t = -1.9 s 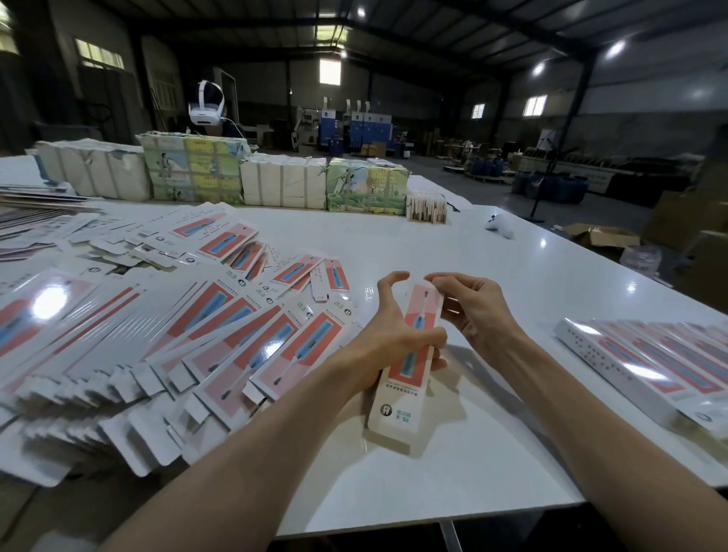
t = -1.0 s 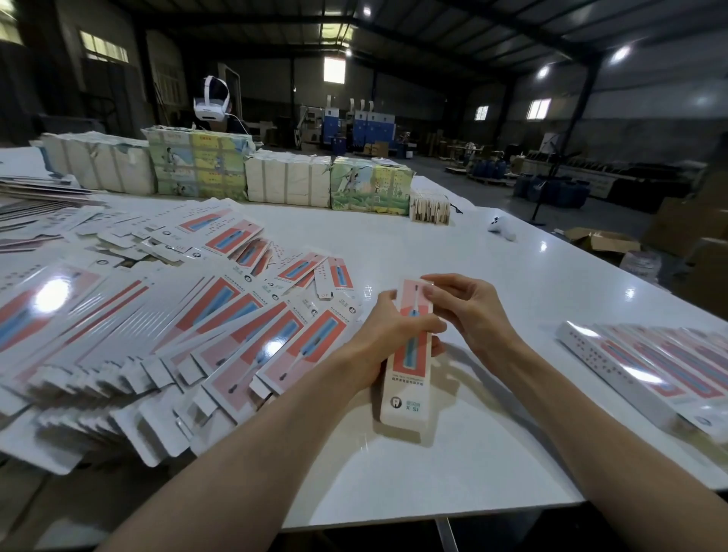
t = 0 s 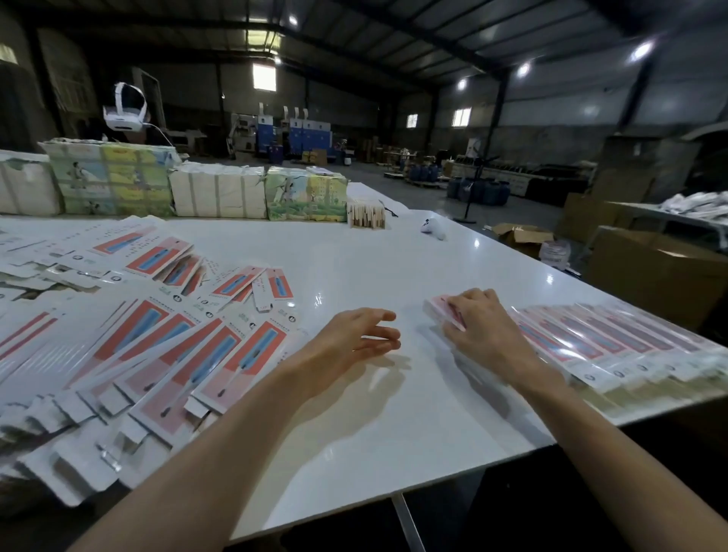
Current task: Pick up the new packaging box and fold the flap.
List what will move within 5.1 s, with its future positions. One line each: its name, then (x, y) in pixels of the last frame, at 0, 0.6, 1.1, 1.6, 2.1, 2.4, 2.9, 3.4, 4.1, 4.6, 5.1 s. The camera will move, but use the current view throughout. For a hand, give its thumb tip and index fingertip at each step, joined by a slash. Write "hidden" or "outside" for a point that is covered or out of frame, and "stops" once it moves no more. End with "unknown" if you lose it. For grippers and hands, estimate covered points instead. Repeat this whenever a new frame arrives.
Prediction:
pink and white packaging box: (461, 330) (499, 340) (531, 348) stops
pink and white packaging box: (246, 360) (246, 360) (251, 363) (329, 276) (340, 319) (362, 344) (353, 349) (341, 335) (346, 340) (348, 350) (349, 354)
left hand: (381, 309)/(393, 317) (379, 339)/(400, 351) (378, 341)/(392, 357) (365, 292)/(353, 300) (326, 297)/(330, 302) (359, 314)/(362, 317) (344, 283)/(368, 317) (328, 281)/(354, 305) (380, 314)/(339, 265) (382, 324)/(353, 281) (384, 329)/(356, 286)
right hand: (446, 323)/(447, 305) (457, 309)/(459, 292) (289, 321)/(288, 299) (384, 284)/(384, 282) (379, 262)/(374, 276) (366, 287)/(363, 282) (368, 278)/(363, 292) (354, 283)/(359, 276) (359, 275)/(359, 264) (376, 279)/(372, 274) (373, 277)/(363, 286)

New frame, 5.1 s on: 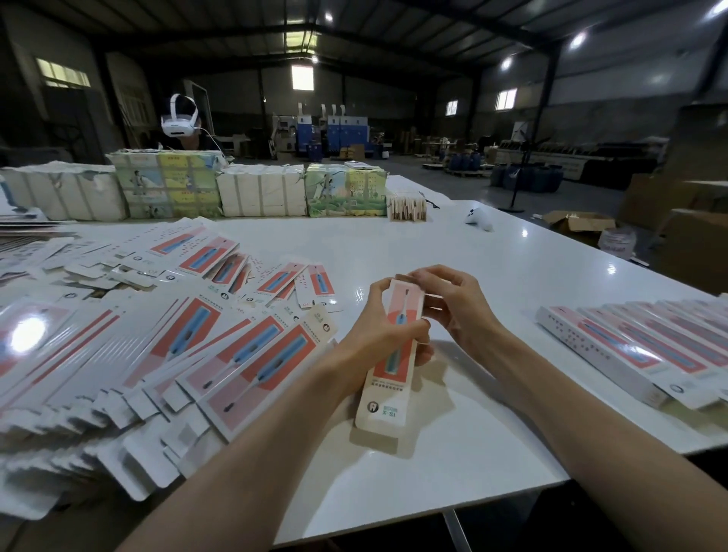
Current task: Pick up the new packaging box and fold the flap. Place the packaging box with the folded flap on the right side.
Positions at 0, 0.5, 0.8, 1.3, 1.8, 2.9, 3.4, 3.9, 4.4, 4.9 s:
pink and white packaging box: (394, 354) (393, 357) (388, 350) (388, 350) (402, 339) (566, 337) (597, 351) stops
pink and white packaging box: (267, 371) (267, 371) (267, 371) (267, 371) (267, 371) (267, 371) (259, 381) (396, 229) (379, 319) (404, 351)
left hand: (430, 328)/(399, 282) (431, 333)/(403, 277) (420, 324)/(389, 274) (421, 322)/(380, 277) (387, 267)/(409, 289) (430, 348)/(447, 351) unknown
right hand: (417, 273)/(406, 283) (420, 283)/(407, 283) (407, 283)/(402, 277) (406, 286)/(400, 284) (380, 302)/(381, 285) (544, 324)/(547, 301) (295, 343)/(285, 328) (417, 263)/(422, 265) (392, 322)/(390, 321) (407, 284)/(402, 279)

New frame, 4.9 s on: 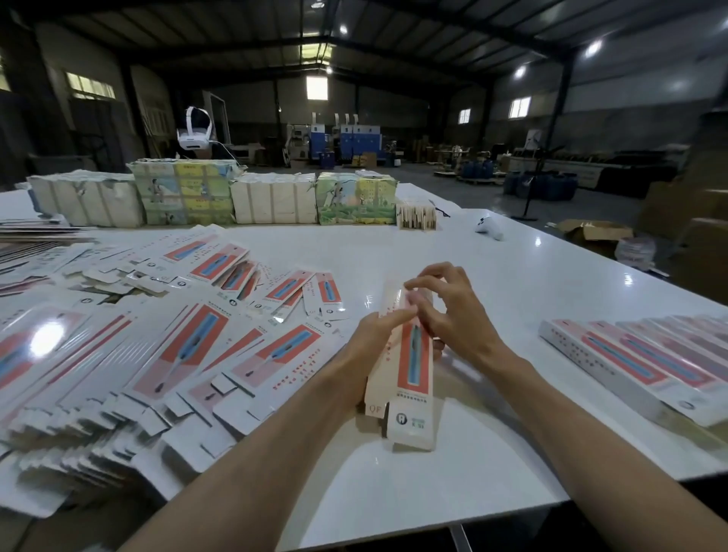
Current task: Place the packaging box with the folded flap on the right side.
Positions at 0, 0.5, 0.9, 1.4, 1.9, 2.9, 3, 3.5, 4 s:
pink and white packaging box: (406, 362) (403, 359) (393, 346) (401, 346) (397, 357) (403, 367) (403, 368) (399, 366) (394, 365)
left hand: (415, 304)/(417, 325) (399, 287)/(424, 323) (373, 289)/(402, 312) (401, 283)/(389, 274) (428, 328)/(388, 282) (438, 344)/(405, 291) (439, 344)/(404, 290) (437, 340)/(404, 282) (430, 337)/(397, 284)
right hand: (413, 294)/(408, 289) (419, 280)/(409, 287) (406, 288)/(410, 279) (411, 282)/(409, 274) (419, 281)/(409, 285) (425, 287)/(415, 290) (427, 288)/(416, 290) (427, 291)/(410, 288) (413, 292)/(408, 293)

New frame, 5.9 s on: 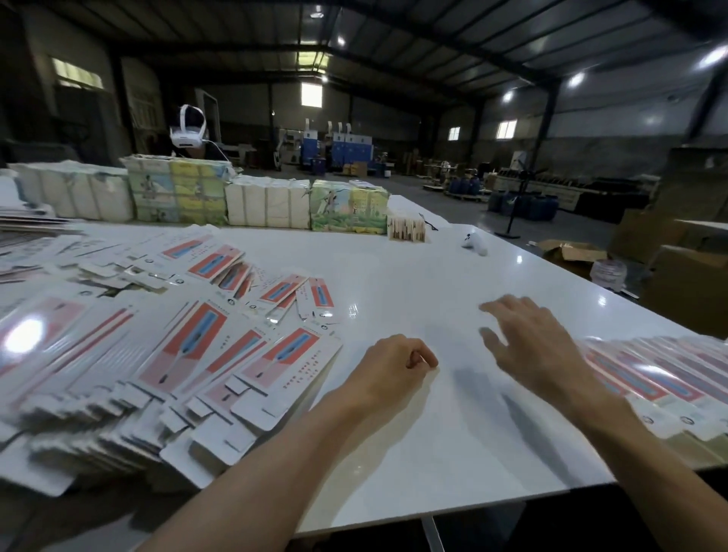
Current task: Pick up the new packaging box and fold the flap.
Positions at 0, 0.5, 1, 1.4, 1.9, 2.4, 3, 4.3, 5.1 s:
pink and white packaging box: (284, 363) (276, 375) (287, 326) (443, 276) (392, 351) (394, 360) (384, 345) (389, 364) (394, 369)
right hand: (478, 329)/(476, 305) (280, 377)/(252, 342) (322, 315)/(326, 309) (466, 271)/(464, 268) (394, 312)/(398, 306) (400, 302)/(397, 299) (399, 295)/(402, 281) (418, 304)/(403, 296) (417, 301)/(405, 305)

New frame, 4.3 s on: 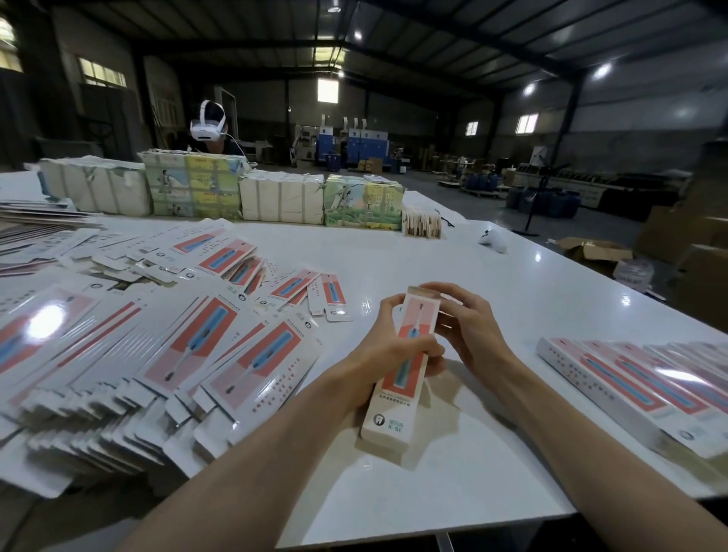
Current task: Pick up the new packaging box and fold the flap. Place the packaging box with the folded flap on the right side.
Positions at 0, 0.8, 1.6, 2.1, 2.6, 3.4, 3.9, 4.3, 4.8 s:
pink and white packaging box: (404, 365) (409, 371) (400, 365) (411, 362) (429, 347) (660, 424) hidden hidden hidden
pink and white packaging box: (260, 364) (260, 364) (260, 364) (260, 364) (260, 364) (260, 364) (269, 361) (290, 372) (278, 356)
left hand: (441, 344)/(409, 298) (446, 351)/(412, 298) (432, 339)/(402, 290) (417, 303)/(408, 309) (402, 292)/(429, 314) (435, 366)/(453, 376) (361, 335)/(335, 337) (327, 388)/(291, 357) (319, 381)/(275, 341)
right hand: (435, 302)/(419, 295) (434, 300)/(422, 303) (421, 300)/(417, 299) (425, 296)/(423, 286) (408, 339)/(410, 305) (513, 343)/(527, 321) (442, 341)/(441, 345) (442, 341)/(437, 345) (445, 344)/(435, 346)

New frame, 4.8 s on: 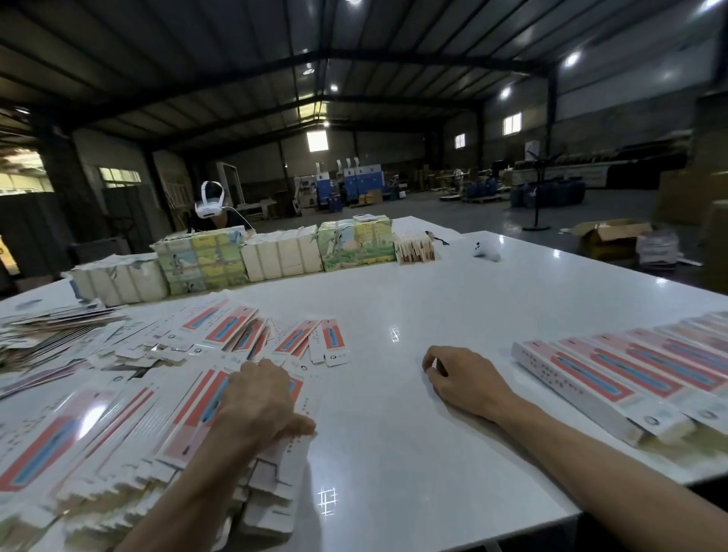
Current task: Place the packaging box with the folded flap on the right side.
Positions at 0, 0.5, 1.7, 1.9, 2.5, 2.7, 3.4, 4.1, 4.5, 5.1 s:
pink and white packaging box: (288, 407) (337, 328) (390, 330) (364, 342) (411, 401) (412, 403) (403, 389) (408, 395) (417, 408) (415, 409)
left hand: (320, 426)/(276, 395) (349, 317)/(339, 315) (366, 326)/(381, 323) (336, 327)/(353, 316) (390, 337)/(414, 367) (394, 335)/(419, 368) (395, 334)/(426, 362) (440, 367)/(399, 319) (453, 385)/(424, 334) (448, 390)/(418, 332)
right hand: (437, 367)/(429, 370) (434, 365)/(426, 371) (417, 351)/(408, 341) (413, 352)/(390, 360) (419, 336)/(412, 327) (421, 334)/(421, 337) (414, 331)/(419, 319) (419, 330)/(414, 322) (441, 326)/(430, 321) (436, 331)/(425, 330)

